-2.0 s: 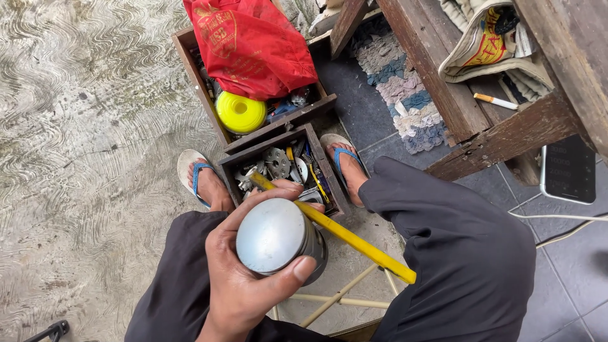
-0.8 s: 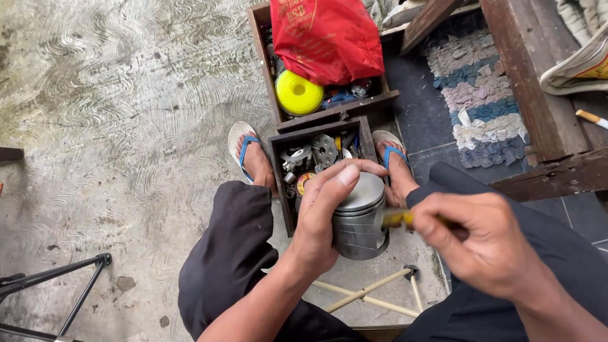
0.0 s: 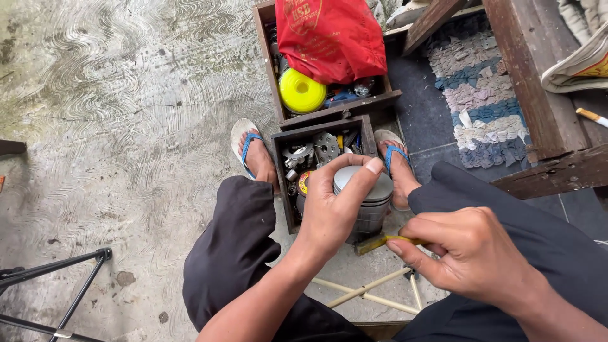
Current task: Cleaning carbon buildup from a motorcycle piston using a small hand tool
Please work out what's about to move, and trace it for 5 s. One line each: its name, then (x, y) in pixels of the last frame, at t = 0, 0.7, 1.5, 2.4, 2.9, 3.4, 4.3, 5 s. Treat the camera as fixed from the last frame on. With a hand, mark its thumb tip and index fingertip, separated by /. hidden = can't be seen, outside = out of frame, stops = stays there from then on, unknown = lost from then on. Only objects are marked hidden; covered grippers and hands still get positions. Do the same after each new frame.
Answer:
silver motorcycle piston: (367, 199) (362, 206) (362, 206) (388, 221) (387, 214) (380, 196) (382, 198) (376, 191)
yellow-handled wire brush: (404, 240) (438, 205) (426, 223) (491, 190) (474, 212) (475, 203) (462, 206) (455, 202)
left hand: (376, 161)/(379, 178) (370, 161)/(377, 177) (371, 165)/(376, 178) (399, 235)/(404, 175) (419, 249)/(408, 189) (410, 220)/(386, 167) (403, 220)/(379, 165) (407, 208)/(373, 160)
right hand: (399, 238)/(413, 245) (416, 216)/(424, 228) (408, 229)/(420, 240) (461, 187)/(459, 192) (452, 214)/(451, 209) (443, 200)/(446, 199) (434, 210)/(439, 209) (427, 198)/(432, 205)

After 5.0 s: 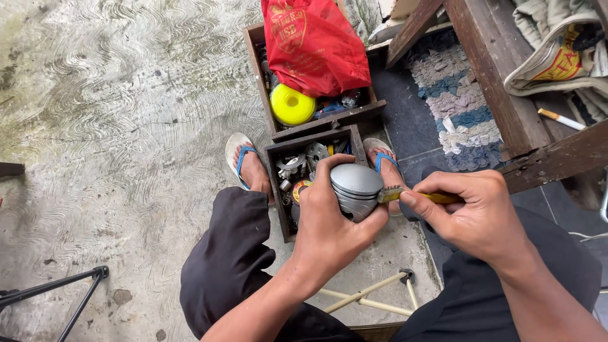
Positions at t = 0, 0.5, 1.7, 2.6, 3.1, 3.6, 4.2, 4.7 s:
silver motorcycle piston: (356, 191) (357, 191) (365, 206) (314, 272) hidden hidden (353, 197) (356, 201)
yellow-handled wire brush: (429, 198) (427, 198) (438, 198) (454, 177) (436, 193) (436, 192) (441, 196) (425, 205)
left hand: (385, 205)/(353, 163) (387, 206)/(352, 163) (371, 184)/(376, 170) (262, 278)/(394, 258) unknown
right hand: (404, 196)/(409, 203) (401, 198)/(401, 205) (411, 197)/(417, 208) (427, 168)/(431, 183) (414, 191)/(421, 197) (412, 190)/(417, 195) (418, 194)/(415, 171) (401, 209)/(396, 198)

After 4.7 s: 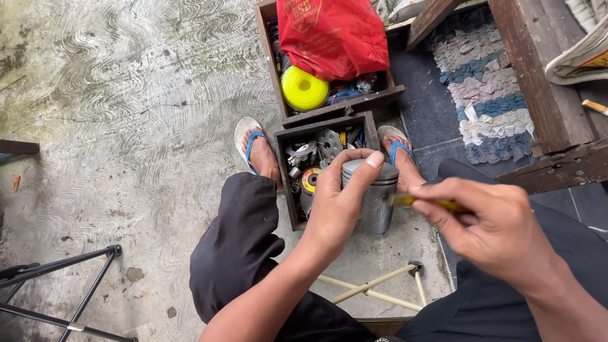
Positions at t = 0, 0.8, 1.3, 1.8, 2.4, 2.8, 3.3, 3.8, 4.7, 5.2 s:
silver motorcycle piston: (372, 197) (373, 196) (379, 204) (375, 198) (376, 203) (375, 204) (374, 204) (377, 203) outside (377, 340)
yellow-handled wire brush: (448, 205) (439, 227) (455, 210) (441, 220) (452, 211) (444, 229) (441, 232) (460, 198) outside outside
left hand: (376, 157)/(381, 163) (393, 177)/(375, 167) (381, 162)/(390, 173) (375, 157)/(382, 165) (372, 158)/(389, 165) (371, 159)/(392, 167) (371, 158)/(392, 165) (375, 161)/(391, 164) (386, 330)/(401, 306) (367, 323)/(380, 301)
right hand: (421, 207)/(416, 195) (421, 233)/(412, 220) (428, 211)/(422, 199) (420, 225)/(416, 210) (426, 214)/(421, 199) (419, 239)/(412, 223) (416, 240)/(417, 231) (433, 193)/(429, 183) outside/(424, 341) outside/(414, 341)

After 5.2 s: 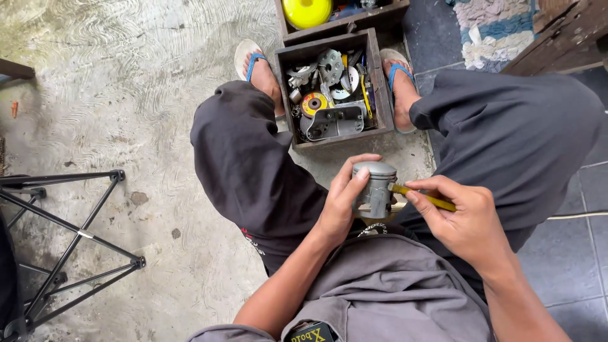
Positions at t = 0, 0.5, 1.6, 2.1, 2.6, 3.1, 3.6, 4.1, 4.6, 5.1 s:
silver motorcycle piston: (374, 190) (370, 7) outside outside outside outside outside outside outside outside
yellow-handled wire brush: (437, 201) (460, 18) outside outside outside outside outside outside outside outside
left hand: (366, 171)/(379, 160) outside outside outside outside outside outside outside outside outside
right hand: (411, 196)/(409, 187) (411, 14)/(420, 3) outside outside outside outside (411, 9)/outside (412, 16)/(415, 1) (421, 7)/outside outside

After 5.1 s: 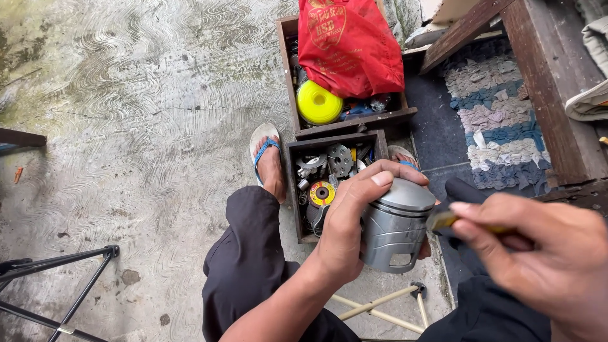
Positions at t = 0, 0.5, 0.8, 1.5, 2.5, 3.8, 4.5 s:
silver motorcycle piston: (397, 225) (397, 227) (400, 229) (398, 230) (395, 229) (393, 251) (392, 239)
yellow-handled wire brush: (489, 226) (484, 227) (481, 227) (478, 235) (479, 227) (471, 248) (450, 259)
left hand: (390, 178)/(421, 184) (387, 181)/(417, 192) (393, 185)/(421, 193) (392, 187)/(414, 197) (388, 186)/(412, 197) (395, 212)/(415, 225) (406, 199)/(415, 206)
right hand: (456, 220)/(459, 207) (451, 223)/(455, 210) (449, 221)/(452, 212) (446, 236)/(447, 223) (449, 227)/(450, 212) (440, 255)/(442, 242) (427, 271)/(421, 252)

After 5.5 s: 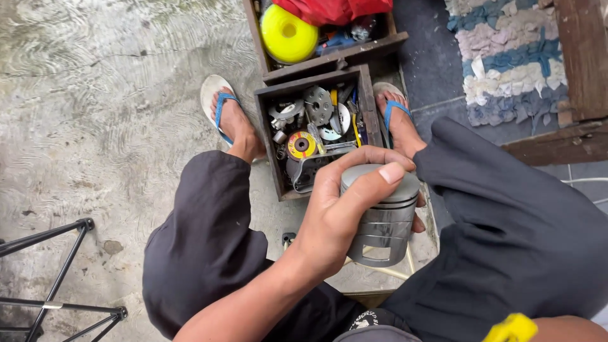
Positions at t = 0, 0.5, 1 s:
silver motorcycle piston: (382, 216) (367, 219) (356, 213)
yellow-handled wire brush: (458, 239) (470, 241) (415, 247)
left hand: (397, 171)/(410, 170) (371, 174)/(390, 171) (364, 170)/(376, 171)

